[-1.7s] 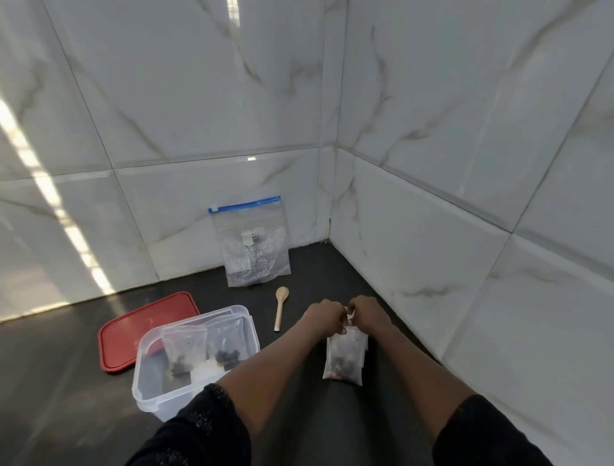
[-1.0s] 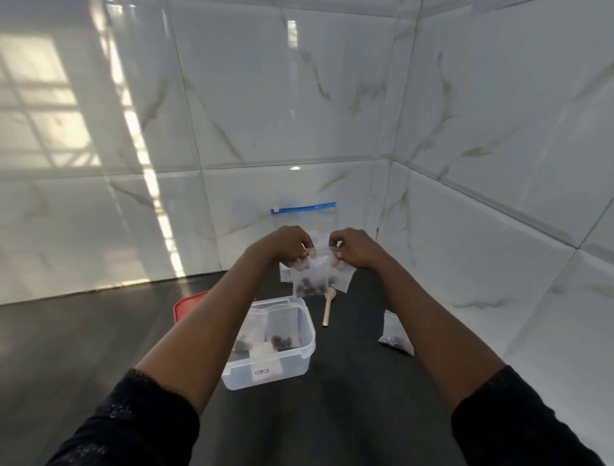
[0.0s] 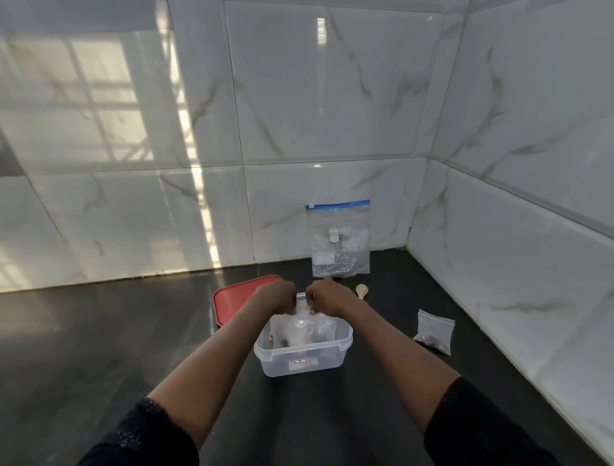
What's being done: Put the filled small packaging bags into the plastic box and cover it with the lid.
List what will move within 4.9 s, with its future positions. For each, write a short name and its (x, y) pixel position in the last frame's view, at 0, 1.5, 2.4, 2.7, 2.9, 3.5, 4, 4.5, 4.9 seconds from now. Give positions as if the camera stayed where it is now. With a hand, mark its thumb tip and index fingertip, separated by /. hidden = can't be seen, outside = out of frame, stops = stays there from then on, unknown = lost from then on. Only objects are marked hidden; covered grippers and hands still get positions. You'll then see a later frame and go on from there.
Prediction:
small filled clear bag: (435, 332) (430, 328) (352, 276) (311, 294) (300, 314) (302, 328) stops
red plastic lid: (245, 300) (245, 300) (245, 300) (245, 300) (245, 300) (245, 300) (245, 300) (250, 300) (257, 283)
left hand: (292, 309)/(289, 305) (421, 310)/(417, 313) (339, 256)/(342, 265) (301, 273)/(302, 277) (288, 294)/(287, 297) (293, 312)/(289, 313) (239, 289)/(245, 294) (225, 307)/(225, 312) (212, 284)/(223, 288)
right hand: (314, 306)/(311, 303) (435, 309)/(447, 312) (361, 257)/(360, 255) (328, 273)/(321, 273) (311, 289)/(308, 291) (312, 319)/(315, 321) (291, 280)/(295, 274) (272, 296)/(277, 291) (283, 259)/(288, 267)

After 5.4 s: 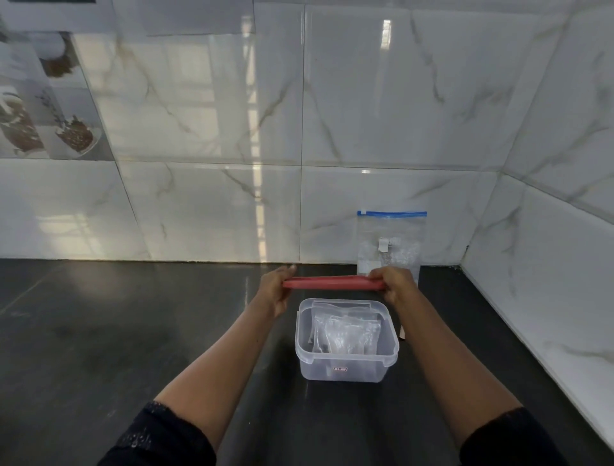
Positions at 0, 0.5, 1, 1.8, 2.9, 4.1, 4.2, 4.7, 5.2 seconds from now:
red plastic lid: (334, 282) (339, 316) (344, 324) (345, 324) (345, 325) (311, 270) (303, 264) (286, 258) (288, 256)
clear plastic box: (345, 342) (345, 342) (345, 342) (345, 342) (345, 363) (309, 301) (302, 293) (285, 283) (288, 282)
left hand: (296, 270)/(295, 269) (296, 292)/(295, 289) (300, 297)/(302, 306) (302, 292)/(302, 311) (299, 303)/(294, 319) (272, 266)/(262, 269) (266, 264)/(259, 266) (254, 257)/(246, 261) (262, 255)/(251, 256)
right hand: (367, 280)/(368, 274) (377, 296)/(378, 296) (394, 308)/(393, 304) (384, 294)/(384, 310) (390, 305)/(393, 330) (344, 277)/(343, 272) (335, 274)/(333, 269) (314, 265)/(317, 261) (316, 257)/(319, 264)

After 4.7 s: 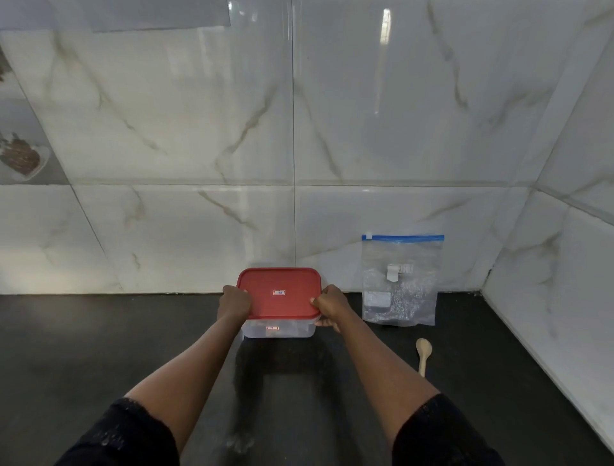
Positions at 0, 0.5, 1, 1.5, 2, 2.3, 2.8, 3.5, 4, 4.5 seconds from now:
small wooden spoon: (423, 359) (423, 359) (423, 359) (429, 356) (416, 345) (379, 334) (342, 322) (343, 319) stops
left hand: (241, 293)/(232, 296) (250, 290)/(238, 291) (364, 333)/(357, 305) (419, 369)/(426, 388) (405, 374)/(416, 388) (372, 362)/(383, 371) (339, 346)/(347, 346) (342, 340)/(339, 347) (349, 337)/(342, 341) (349, 325)/(340, 332)
right hand: (312, 301)/(316, 295) (315, 293)/(318, 300) (404, 354)/(403, 353) (425, 357)/(433, 358) (411, 351)/(417, 354) (382, 341)/(380, 341) (350, 329)/(349, 331) (364, 314)/(362, 318) (423, 312)/(433, 304) (441, 311)/(443, 303)

